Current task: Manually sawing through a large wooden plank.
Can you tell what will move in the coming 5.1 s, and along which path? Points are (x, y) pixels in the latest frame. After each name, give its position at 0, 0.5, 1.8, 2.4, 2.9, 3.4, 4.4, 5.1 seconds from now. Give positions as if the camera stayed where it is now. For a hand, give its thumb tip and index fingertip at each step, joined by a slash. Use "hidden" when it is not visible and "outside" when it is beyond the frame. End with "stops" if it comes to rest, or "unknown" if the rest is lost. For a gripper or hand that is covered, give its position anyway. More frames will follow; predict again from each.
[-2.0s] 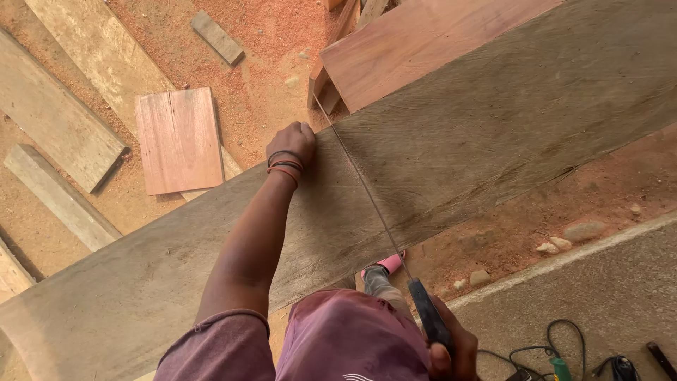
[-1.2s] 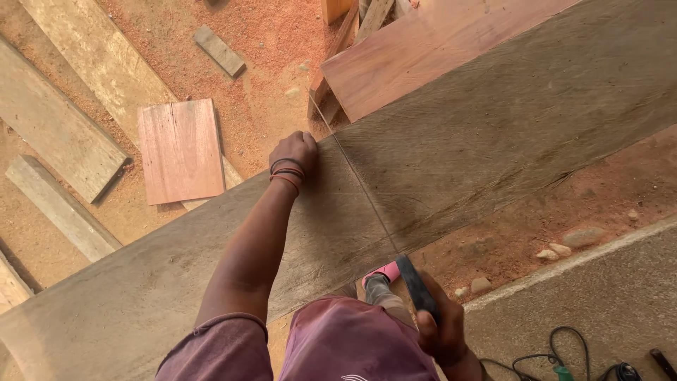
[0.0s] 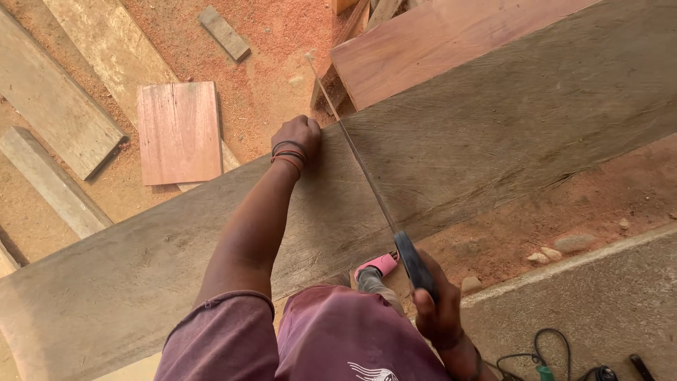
hand saw with dark handle: (370, 185) (333, 107) (370, 188) (404, 256) (367, 155) (364, 150) (367, 148) (351, 121)
right hand: (420, 296)/(417, 260) (348, 144)/(350, 137) (415, 287)/(414, 251) (459, 366)/(448, 318) (386, 214)/(387, 184) (385, 220)/(389, 190) (385, 205)/(387, 178) (363, 174)/(370, 152)

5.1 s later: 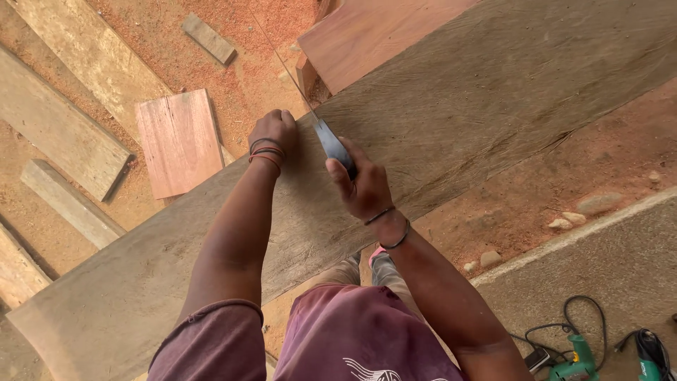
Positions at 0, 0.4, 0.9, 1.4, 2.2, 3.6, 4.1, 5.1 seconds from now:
hand saw with dark handle: (311, 108) (376, 216) (349, 169) (299, 97) (306, 104) (313, 116) (391, 234) (307, 109)
right hand: (330, 161)/(339, 137) (434, 329)/(430, 283) (394, 263)/(397, 224) (315, 139)/(321, 121) (328, 150)/(332, 130) (335, 168)/(342, 148) (452, 338)/(448, 302) (333, 163)/(339, 138)

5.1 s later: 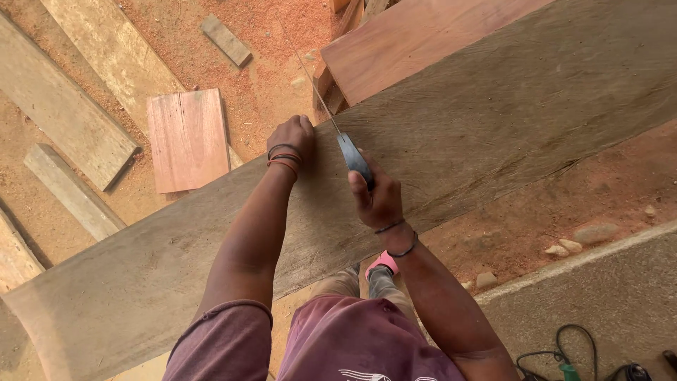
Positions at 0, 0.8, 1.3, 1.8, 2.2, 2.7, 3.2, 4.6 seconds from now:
hand saw with dark handle: (332, 120) (333, 125) (391, 237) (369, 193) (347, 154) (400, 256) (349, 149) (329, 123)
right hand: (353, 173)/(359, 150) (354, 179)/(361, 152) (446, 356)/(442, 310) (409, 290)/(413, 247) (376, 224)/(381, 192) outside/(450, 331) (375, 212)/(378, 182) (354, 173)/(359, 155)

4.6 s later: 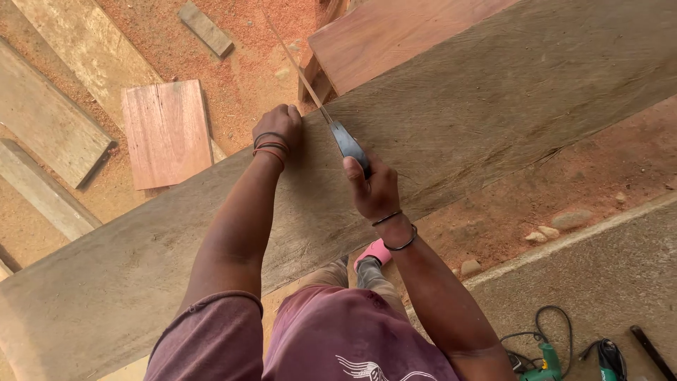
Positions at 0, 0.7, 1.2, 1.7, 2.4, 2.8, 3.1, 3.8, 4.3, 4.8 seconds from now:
hand saw with dark handle: (322, 109) (322, 118) (377, 215) (356, 177) (345, 159) (347, 167) (333, 139) (324, 126) (348, 168) (388, 234)
right hand: (348, 160)/(352, 142) (347, 165)/(352, 163) (441, 334)/(429, 293) (408, 275)/(403, 238) (387, 238)/(386, 205) (392, 250)/(388, 218) (366, 201)/(365, 179) (354, 180)/(355, 158) (390, 252)/(385, 220) (459, 364)/(449, 320)

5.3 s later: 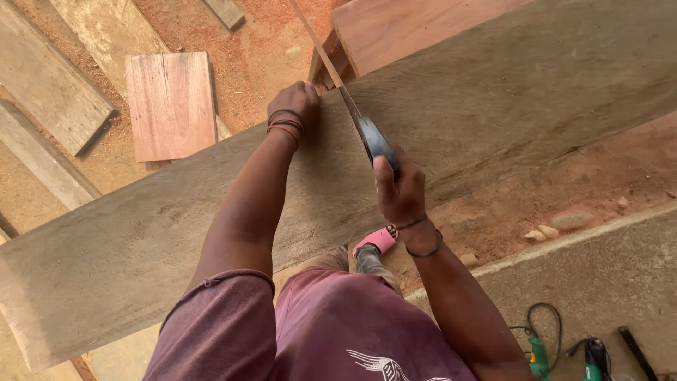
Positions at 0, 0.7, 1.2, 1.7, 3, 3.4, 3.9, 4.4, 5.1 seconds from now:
hand saw with dark handle: (352, 108) (348, 82) (390, 174) (394, 180) (351, 81) (407, 232) (377, 143) (358, 104) (369, 123)
right hand: (379, 160)/(378, 158) (365, 127)/(369, 121) (434, 277)/(434, 241) (434, 288)/(435, 243) (362, 119)/(366, 113) (448, 339)/(447, 294) (405, 221)/(410, 186) (366, 156)/(377, 129) (388, 192)/(392, 161)

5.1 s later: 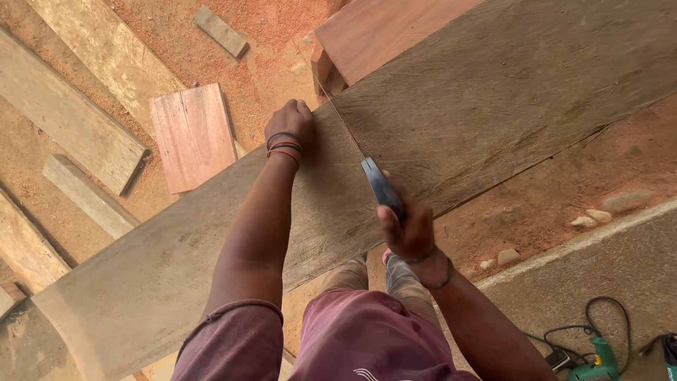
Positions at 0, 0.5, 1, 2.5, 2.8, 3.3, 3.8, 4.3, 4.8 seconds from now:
hand saw with dark handle: (353, 139) (421, 263) (358, 145) (362, 153) (412, 247) (378, 179) (343, 119) (413, 244) (386, 191)
right hand: (381, 206)/(385, 172) (468, 367)/(464, 313) (387, 218)/(393, 184) (391, 227)/(397, 187) outside/(470, 325) (421, 275)/(424, 229) (360, 172)/(368, 143) (474, 374)/(469, 315) (431, 294)/(431, 245)

